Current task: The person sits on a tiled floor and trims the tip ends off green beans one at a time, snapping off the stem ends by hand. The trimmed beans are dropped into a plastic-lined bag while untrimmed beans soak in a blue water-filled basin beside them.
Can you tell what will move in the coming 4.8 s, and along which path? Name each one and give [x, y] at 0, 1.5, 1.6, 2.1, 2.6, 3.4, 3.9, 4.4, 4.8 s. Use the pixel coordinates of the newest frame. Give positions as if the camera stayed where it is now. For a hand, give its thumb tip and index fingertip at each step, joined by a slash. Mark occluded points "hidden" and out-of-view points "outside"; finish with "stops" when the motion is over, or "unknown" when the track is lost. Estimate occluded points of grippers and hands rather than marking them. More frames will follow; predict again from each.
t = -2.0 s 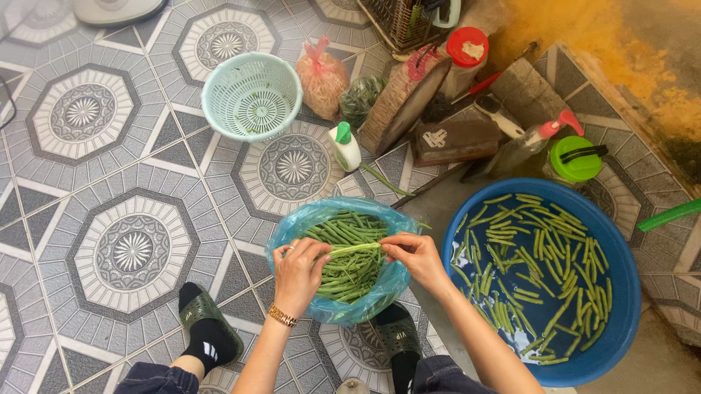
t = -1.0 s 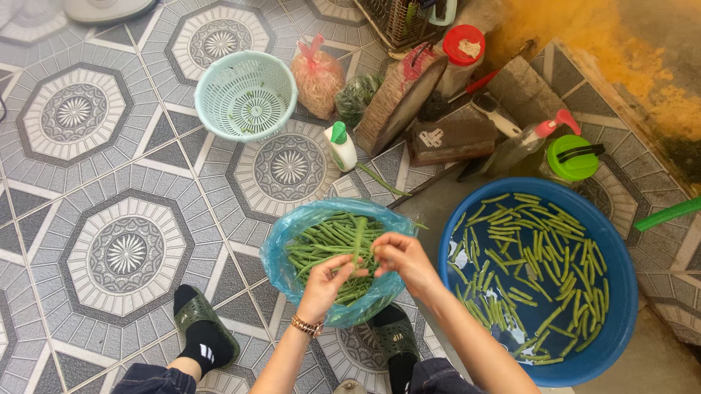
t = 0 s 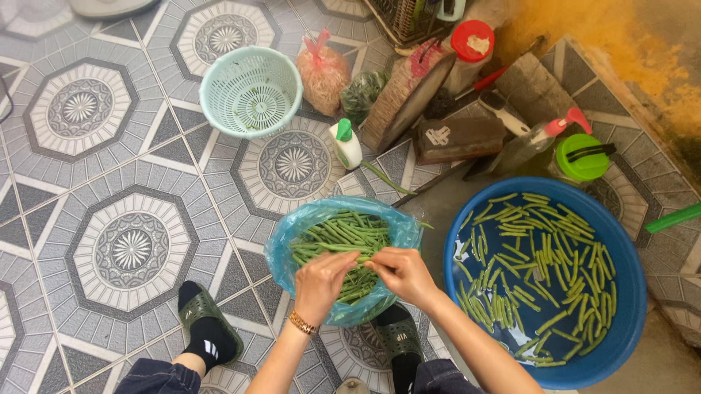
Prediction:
green bean: hidden hidden hidden hidden hidden [345, 257] [343, 256] [359, 257] [314, 240]
left hand: [355, 261]/[358, 248] [357, 254]/[352, 245] [362, 253]/[355, 247] [382, 258]/[376, 249] [343, 231]/[352, 222] [333, 268]/[331, 259] [322, 262]/[320, 254] [354, 274]/[356, 263] [313, 244]/[315, 235]
right hand: [369, 265]/[372, 265] [367, 255]/[365, 249] [372, 251]/[367, 245] [386, 254]/[379, 244] [456, 253]/[466, 242] [369, 260]/[366, 241] [370, 257]/[365, 251] [371, 252]/[366, 253] [396, 254]/[392, 258]

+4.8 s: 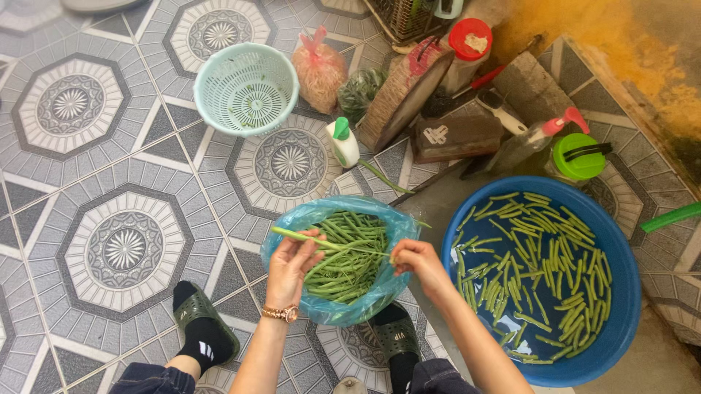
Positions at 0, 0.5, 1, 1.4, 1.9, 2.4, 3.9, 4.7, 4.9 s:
green bean: [311, 240] [324, 244] [335, 249] [340, 258] [353, 262] [353, 271] [375, 253] hidden hidden
left hand: [310, 244]/[313, 235] [322, 247]/[321, 239] [333, 253]/[338, 242] [336, 259]/[345, 245] [346, 262]/[349, 241] [346, 266]/[352, 264] [368, 259]/[368, 249] [335, 231]/[348, 222] [334, 243]/[340, 238]
right hand: [393, 254]/[390, 258] [364, 256]/[358, 250] [368, 264]/[361, 263] [371, 257]/[365, 254] [361, 263]/[357, 264] [363, 254]/[357, 255] [384, 245]/[375, 243] [484, 247]/[491, 237] [458, 247]/[465, 236]

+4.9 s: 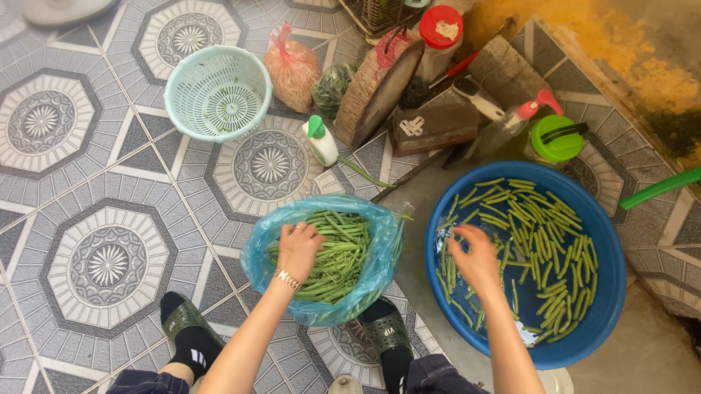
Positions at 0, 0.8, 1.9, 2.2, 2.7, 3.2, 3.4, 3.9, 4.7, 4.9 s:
green bean: hidden [339, 248] [324, 246] [343, 263] [345, 260] [332, 270] [311, 262] [313, 238] [349, 254] [365, 250]
left hand: [321, 241]/[327, 236] [318, 254]/[326, 244] [320, 247]/[329, 241] [335, 260]/[350, 260] [338, 264]/[351, 259] [338, 272]/[337, 237] [338, 266]/[344, 254] [311, 260]/[319, 246] [347, 255]/[355, 250] [351, 251]/[362, 244]
right hand: [445, 236]/[451, 224] [372, 245]/[370, 241] [349, 275]/[346, 272] [348, 290]/[344, 286] [361, 260]/[359, 254] [346, 269]/[344, 270] [352, 265]/[345, 271] [381, 241]/[378, 237] [356, 253]/[353, 246] [378, 229]/[364, 231]

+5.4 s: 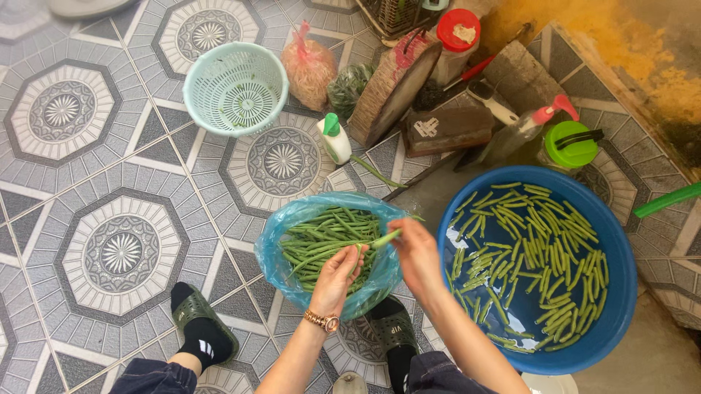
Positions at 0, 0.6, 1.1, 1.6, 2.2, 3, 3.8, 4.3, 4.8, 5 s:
green bean: [381, 241] [355, 246] [323, 236] [348, 249] hidden hidden hidden hidden hidden hidden
green bean: hidden hidden hidden hidden hidden [356, 252] [331, 243] [318, 234] [334, 241] [345, 243]
left hand: [353, 251]/[366, 249] [347, 251]/[354, 247] [321, 240]/[326, 234] [342, 243]/[341, 237] [346, 252]/[347, 245] [352, 258]/[352, 249] [297, 232]/[303, 226] [280, 233]/[285, 226] [301, 241]/[305, 236] [324, 255]/[325, 245]
right hand: [407, 215]/[395, 219] [372, 256]/[366, 237] [363, 257]/[366, 254] [362, 260]/[355, 240] [399, 249]/[398, 235] [365, 255]/[359, 255] [373, 250]/[366, 250] [358, 245]/[349, 239] [367, 242]/[362, 241] [371, 234]/[366, 235]

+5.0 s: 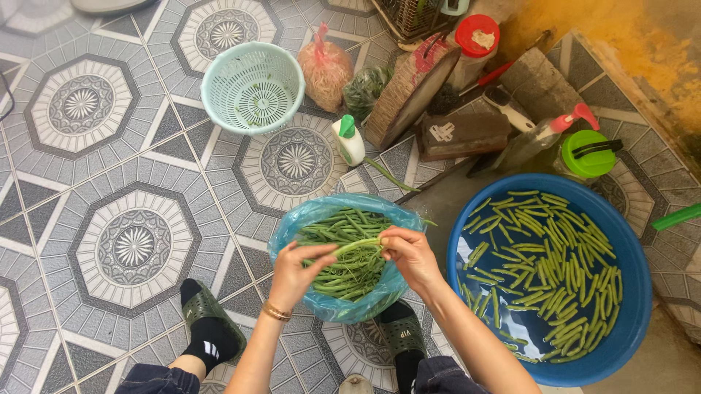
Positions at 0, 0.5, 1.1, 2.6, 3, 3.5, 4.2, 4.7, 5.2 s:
green bean: [355, 245] [319, 225] [358, 262] hidden hidden hidden hidden hidden hidden
green bean: hidden hidden hidden [349, 251] [355, 252] [357, 246] [333, 245] [348, 261] [342, 261]
left hand: [334, 257]/[335, 247] [322, 246]/[327, 239] [353, 273]/[357, 263] [325, 259]/[322, 251] [333, 260]/[335, 251] [336, 264]/[340, 253] [331, 246]/[334, 237] [349, 260]/[359, 258] [337, 258]/[348, 257]
right hand: [382, 237]/[377, 238] [370, 256]/[366, 244] [363, 253]/[358, 248] [379, 251]/[373, 242] [386, 248]/[387, 249] [376, 245]/[369, 235] [365, 262]/[358, 262] [372, 275]/[366, 271] [366, 258]/[364, 253]

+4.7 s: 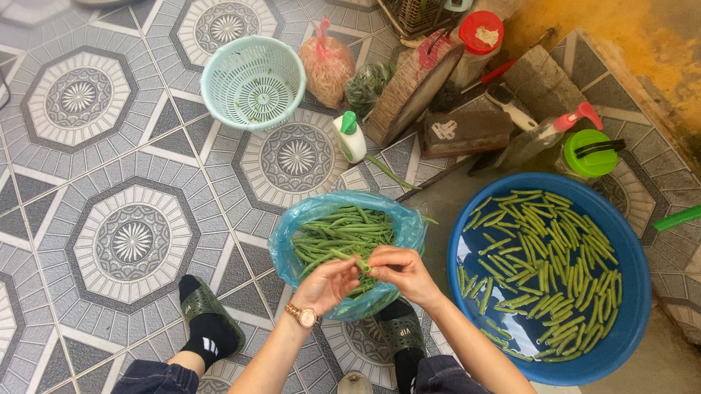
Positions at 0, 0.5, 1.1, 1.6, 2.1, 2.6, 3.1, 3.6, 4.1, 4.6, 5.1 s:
green bean: [348, 258] [342, 259] [327, 271] [342, 252] [368, 253] [387, 243] [384, 248] [386, 252] [388, 257] hidden hidden
left hand: [349, 258]/[359, 256] [338, 255]/[348, 255] [327, 271]/[333, 270] [334, 270]/[330, 260] [368, 261]/[362, 259] [373, 247]/[374, 239] [375, 251]/[372, 241] [307, 229]/[307, 222] [376, 252]/[373, 231] [359, 226]/[362, 221] [335, 242]/[343, 235]
right hand: [372, 273]/[366, 269] [366, 256]/[364, 251] [410, 221]/[410, 215] [368, 254]/[363, 239] [375, 257]/[373, 253] [403, 239]/[397, 234] [388, 252]/[387, 246] [369, 250]/[377, 252] [387, 232]/[371, 238] [494, 239]/[503, 231] [394, 247]/[391, 236]

